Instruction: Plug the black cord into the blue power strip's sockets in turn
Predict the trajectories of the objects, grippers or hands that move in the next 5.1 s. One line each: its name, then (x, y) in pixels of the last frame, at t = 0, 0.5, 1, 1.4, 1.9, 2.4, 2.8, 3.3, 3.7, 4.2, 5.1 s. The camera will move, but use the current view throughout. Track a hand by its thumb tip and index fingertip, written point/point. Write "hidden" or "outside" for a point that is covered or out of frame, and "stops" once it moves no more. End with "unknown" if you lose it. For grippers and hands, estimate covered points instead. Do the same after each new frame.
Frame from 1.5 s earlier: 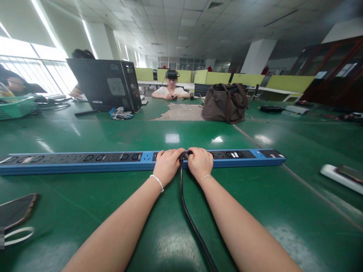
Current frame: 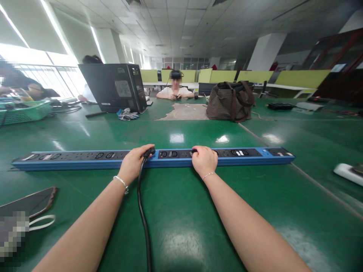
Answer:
black power cord with plug: (149, 153) (151, 156) (151, 157) (143, 146) (114, 151) (118, 155) (118, 155) (119, 155) (118, 155) (141, 150) (151, 157)
left hand: (150, 154)/(153, 147) (151, 157)/(156, 149) (156, 158)/(156, 149) (147, 148)/(146, 140) (118, 152)/(118, 144) (121, 156)/(122, 148) (121, 156)/(121, 148) (120, 157)/(122, 149) (121, 157)/(123, 149) (142, 152)/(142, 142) (154, 158)/(155, 149)

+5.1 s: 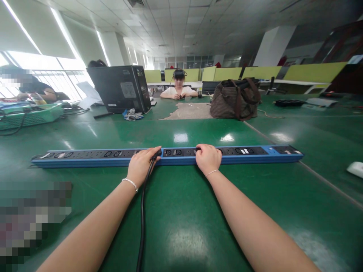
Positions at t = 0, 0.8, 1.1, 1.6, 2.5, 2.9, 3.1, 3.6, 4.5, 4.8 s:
black power cord with plug: (156, 156) (154, 157) (153, 159) (155, 159) (186, 141) (194, 148) (192, 148) (192, 150) stops
left hand: (159, 157)/(160, 148) (151, 161)/(155, 149) (152, 160)/(155, 149) (152, 158)/(155, 149) (160, 160)/(156, 149) stops
right hand: (200, 151)/(196, 149) (153, 164)/(153, 152) (153, 157)/(152, 153) (155, 159)/(153, 154) (184, 144)/(185, 137) (192, 150)/(191, 144) (194, 151)/(190, 144) (194, 152)/(188, 146) (186, 152)/(188, 147) (186, 153)/(188, 146)

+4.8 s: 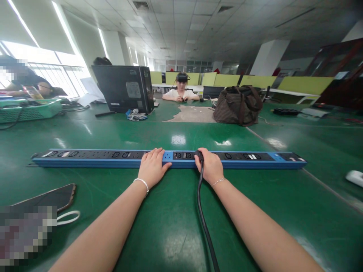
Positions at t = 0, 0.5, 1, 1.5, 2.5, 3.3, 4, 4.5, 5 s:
black power cord with plug: (200, 156) (201, 155) (225, 143) (242, 151) (242, 154) (242, 155) (242, 155) (269, 147) (271, 151)
right hand: (196, 156)/(197, 150) (195, 155)/(198, 150) (220, 142)/(223, 137) (242, 150)/(239, 147) (238, 155)/(235, 150) (237, 155)/(237, 150) (238, 156)/(239, 150) (272, 149)/(265, 145) (272, 150)/(268, 150)

